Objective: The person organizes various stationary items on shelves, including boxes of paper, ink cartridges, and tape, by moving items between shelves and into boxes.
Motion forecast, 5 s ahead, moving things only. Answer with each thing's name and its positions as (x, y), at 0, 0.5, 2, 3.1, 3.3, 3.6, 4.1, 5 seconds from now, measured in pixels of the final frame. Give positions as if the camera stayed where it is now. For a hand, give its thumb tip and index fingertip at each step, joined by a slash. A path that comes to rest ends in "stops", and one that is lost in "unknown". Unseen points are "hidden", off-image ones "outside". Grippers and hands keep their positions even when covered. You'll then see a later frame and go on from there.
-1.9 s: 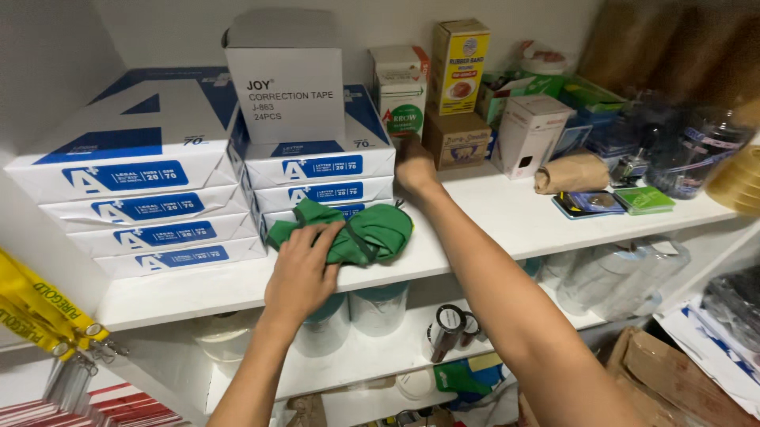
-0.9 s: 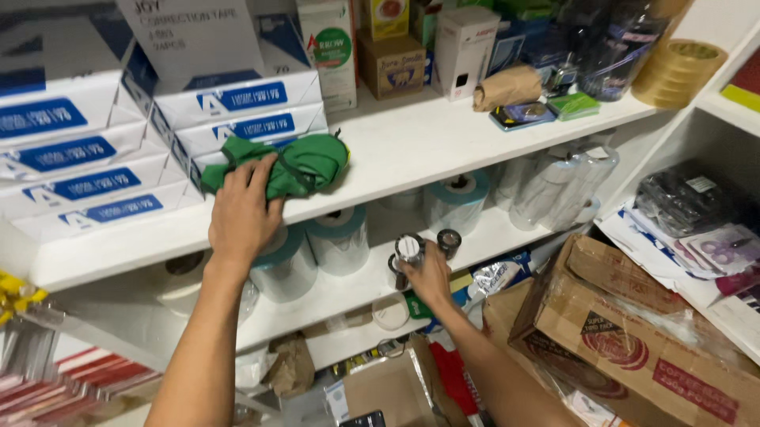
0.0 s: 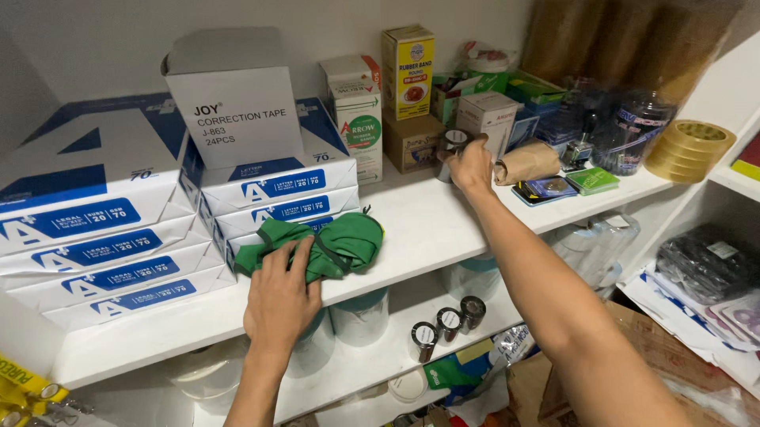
black ribbon roll with white label: (423, 342) (423, 342) (424, 153) stops
black ribbon roll with white label: (448, 325) (448, 325) (448, 325) (452, 326) (451, 326) (481, 311) (434, 173) (438, 175)
right hand: (451, 159)/(480, 143) (472, 191)/(488, 170) (426, 152)/(438, 152) (450, 347)/(443, 308) (451, 336)/(442, 313) (473, 326)/(486, 281) (425, 171)/(450, 124) (466, 317)/(486, 291)

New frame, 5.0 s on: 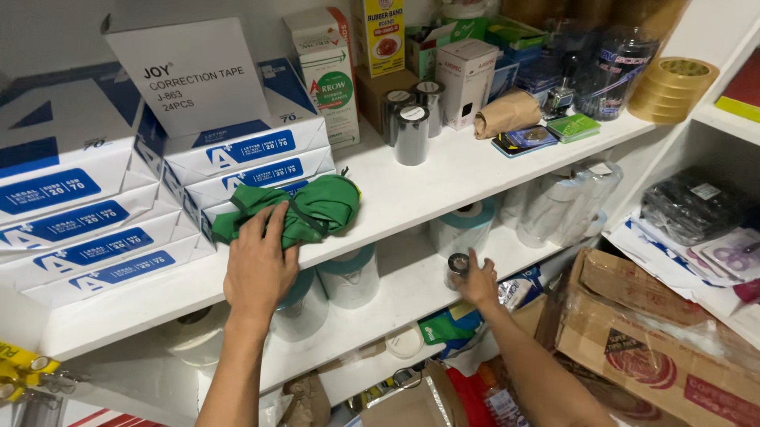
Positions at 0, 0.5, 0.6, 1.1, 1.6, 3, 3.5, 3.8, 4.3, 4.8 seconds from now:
black ribbon roll with dark top: (457, 270) (462, 269) (464, 266) (462, 134) (441, 122) hidden hidden hidden hidden hidden
left hand: (292, 240)/(286, 203) (292, 241)/(286, 203) (289, 245)/(283, 202) (289, 243)/(282, 201) (291, 242)/(283, 200) (513, 199)/(512, 174) (440, 193)/(437, 192) unknown
right hand: (450, 275)/(470, 249) (451, 272)/(467, 262) (455, 268)/(477, 251) (451, 132)/(478, 108) (431, 109)/(450, 93) outside outside outside outside outside

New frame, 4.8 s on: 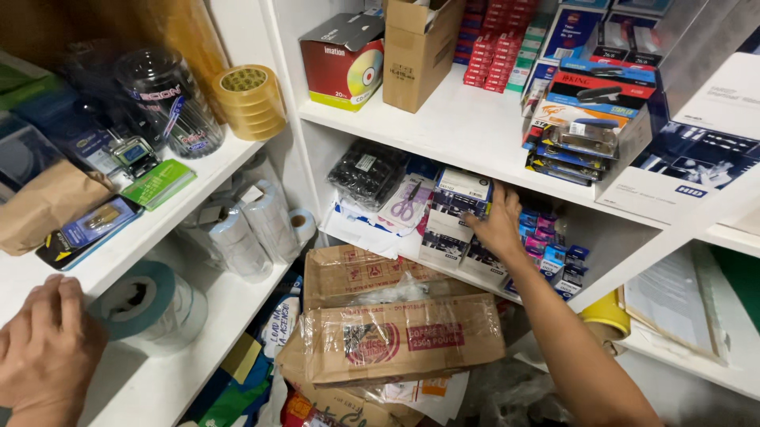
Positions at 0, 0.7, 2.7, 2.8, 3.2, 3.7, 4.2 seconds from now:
small white and navy HID box: (461, 206) (456, 203) (468, 210) (471, 219) (496, 215) (454, 137) (401, 81)
right hand: (465, 215)/(496, 179) (457, 213)/(479, 179) (473, 218)/(499, 181) (474, 231)/(502, 191) (488, 234)/(540, 177) (451, 143)/(510, 87) (399, 74)/(440, 21)

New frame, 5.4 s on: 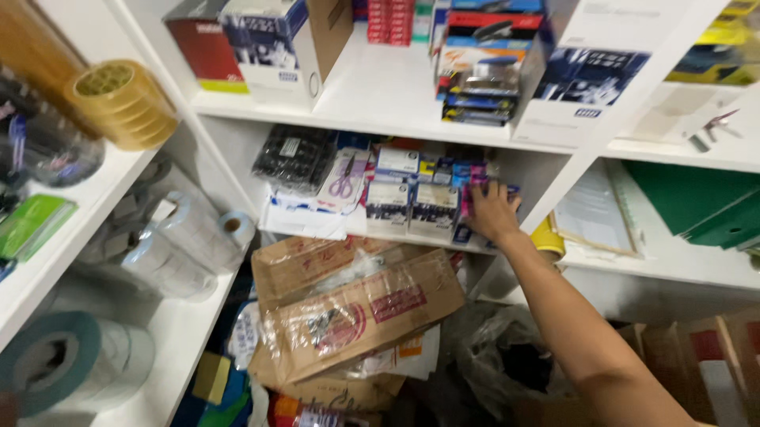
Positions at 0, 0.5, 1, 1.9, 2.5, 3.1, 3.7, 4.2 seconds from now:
magenta Epson ink box: (464, 216) (464, 216) (476, 218) (399, 93) (373, 16) (371, 11) (364, 5) (346, 7)
black Epson ink box: hidden hidden hidden hidden (506, 207) (504, 223) (419, 38) (380, 6)
right hand: (466, 215)/(473, 188) (456, 221)/(477, 203) (468, 218)/(490, 205) (481, 183)/(508, 156) (499, 220)/(510, 208) (498, 229)/(516, 223) (417, 3)/(451, 8) outside

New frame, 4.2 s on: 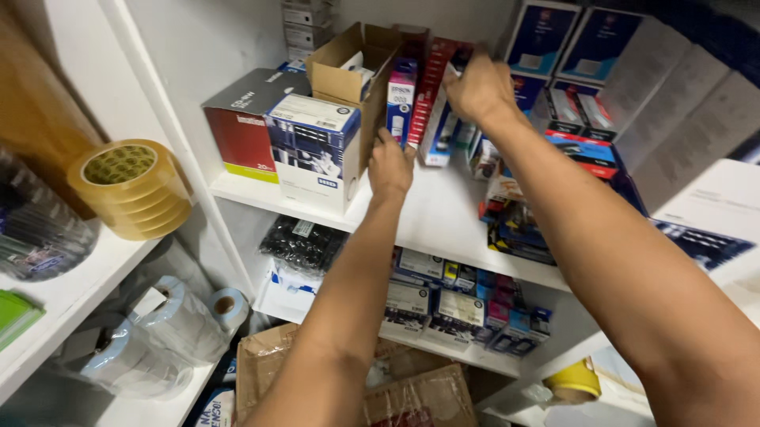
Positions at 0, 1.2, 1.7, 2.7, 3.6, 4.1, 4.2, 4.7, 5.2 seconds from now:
magenta Epson ink box: (400, 107) (402, 122) (386, 117) (397, 126) (440, 132) (427, 106) (430, 101) (440, 103) (444, 87)
black Epson ink box: (443, 119) (439, 145) (413, 130) (422, 133) (439, 132) (432, 111) (431, 108) (434, 109) (437, 111)
left hand: (410, 147)/(389, 138) (396, 168)/(374, 145) (382, 161)/(363, 131) (400, 167)/(378, 146) (420, 159)/(382, 135) (425, 145)/(376, 118) (425, 144)/(376, 117) (429, 143)/(391, 138) (415, 158)/(406, 150)
right hand: (446, 69)/(474, 58) (423, 109)/(466, 76) (391, 110)/(426, 90) (412, 171)/(430, 139) (525, 350)/(550, 329) (519, 353)/(546, 328) (515, 348)/(542, 322) (508, 338)/(530, 321) (513, 334)/(532, 328)

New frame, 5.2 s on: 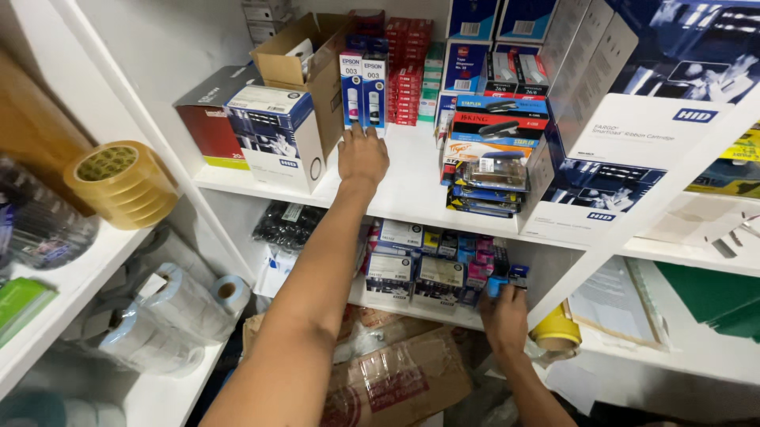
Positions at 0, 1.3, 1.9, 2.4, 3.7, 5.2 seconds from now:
cyan Epson ink box: (495, 288) (364, 103) (345, 96) stops
black Epson ink box: (518, 278) (518, 278) (518, 278) (518, 278) (501, 296) (371, 98)
left hand: (379, 140)/(370, 133) (366, 162)/(358, 157) (389, 166)/(364, 151) (396, 161)/(359, 147) (379, 158)/(360, 151) (378, 154)/(365, 141)
right hand: (486, 296)/(503, 289) (353, 94)/(373, 75) (348, 87)/(350, 73) (410, 224)/(409, 216) (487, 287)/(533, 260) (389, 188)/(396, 179)

